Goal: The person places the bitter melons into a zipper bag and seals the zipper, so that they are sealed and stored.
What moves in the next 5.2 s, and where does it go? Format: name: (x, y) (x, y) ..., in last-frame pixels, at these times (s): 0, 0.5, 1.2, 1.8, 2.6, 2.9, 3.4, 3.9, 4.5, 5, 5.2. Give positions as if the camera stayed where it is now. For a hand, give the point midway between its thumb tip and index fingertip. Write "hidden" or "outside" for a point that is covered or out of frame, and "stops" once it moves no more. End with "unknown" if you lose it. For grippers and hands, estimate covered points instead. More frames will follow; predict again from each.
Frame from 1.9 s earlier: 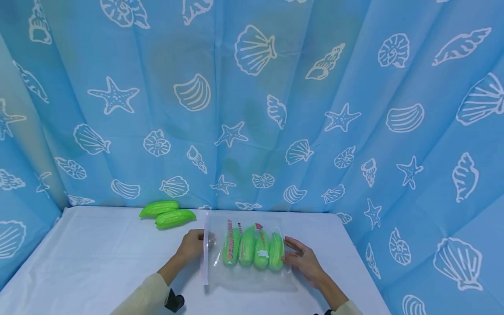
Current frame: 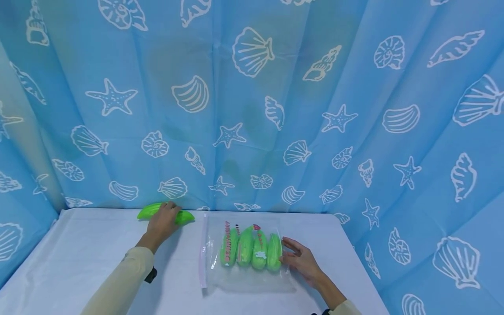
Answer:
green bitter melon: (176, 218) (176, 218) (178, 216) (181, 220) (187, 232) (191, 237) (197, 245) (206, 245) (208, 241) (212, 243) (211, 243)
left hand: (187, 215) (186, 215) (187, 213) (187, 212) (191, 223) (194, 229) (200, 235) (205, 235) (207, 230) (212, 233) (212, 233)

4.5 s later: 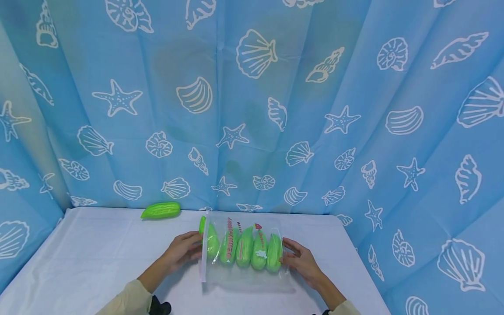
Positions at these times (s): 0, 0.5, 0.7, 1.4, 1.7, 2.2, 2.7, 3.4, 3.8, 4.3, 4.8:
left hand: (210, 230) (215, 233) (214, 233) (215, 237) (214, 237) (215, 237) (212, 236) (194, 223) (176, 211) (167, 209) (171, 208)

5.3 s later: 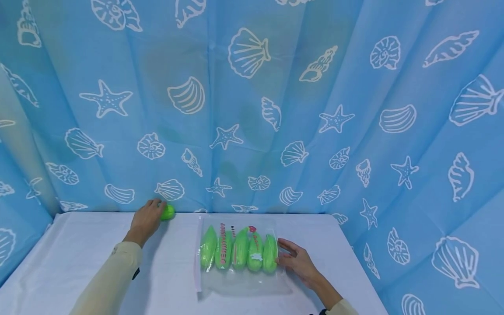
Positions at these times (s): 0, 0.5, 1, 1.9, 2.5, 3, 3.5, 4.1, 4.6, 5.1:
green bitter melon: (159, 213) (159, 213) (160, 213) (165, 237) (166, 241) (169, 261) (172, 267) (171, 268) (175, 273) (180, 272)
left hand: (169, 209) (168, 210) (170, 210) (178, 231) (175, 239) (176, 255) (180, 262) (178, 264) (184, 268) (189, 267)

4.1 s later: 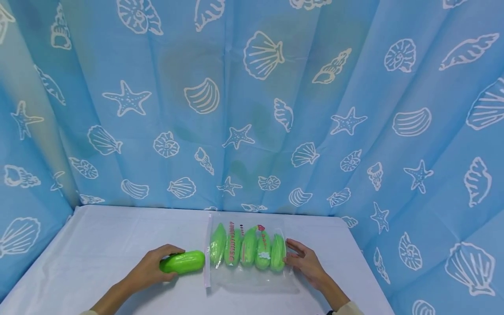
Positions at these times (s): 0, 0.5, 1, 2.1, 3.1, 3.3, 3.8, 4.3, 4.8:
green bitter melon: (183, 262) (187, 267) (192, 266) (212, 265) (224, 270) (225, 270) (229, 272) (236, 272) (235, 273)
left hand: (189, 259) (194, 263) (200, 263) (217, 260) (219, 262) (220, 263) (219, 266) (225, 264) (220, 263)

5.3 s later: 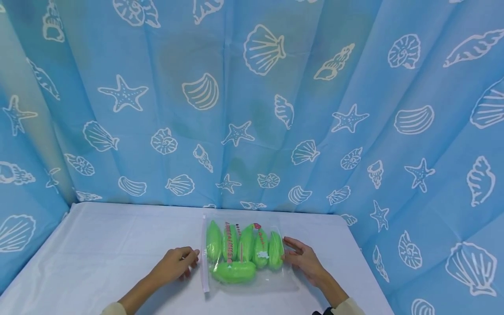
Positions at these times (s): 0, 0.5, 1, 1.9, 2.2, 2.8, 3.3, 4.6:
clear zipper bag with red print: (249, 252) (249, 252) (247, 251) (246, 252) (241, 254) (232, 262) (228, 266) (228, 264)
green bitter melon: (214, 241) (214, 241) (214, 241) (214, 239) (214, 230) (227, 226) (236, 231) (237, 229)
green bitter melon: (234, 272) (234, 272) (234, 272) (232, 272) (223, 263) (204, 252) (202, 250) (204, 248)
left hand: (205, 253) (206, 285) (212, 289) (215, 284) (203, 261) (191, 232) (201, 231) (200, 219)
right hand: (285, 243) (283, 226) (266, 217) (257, 216) (266, 219) (271, 258) (269, 263) (271, 219)

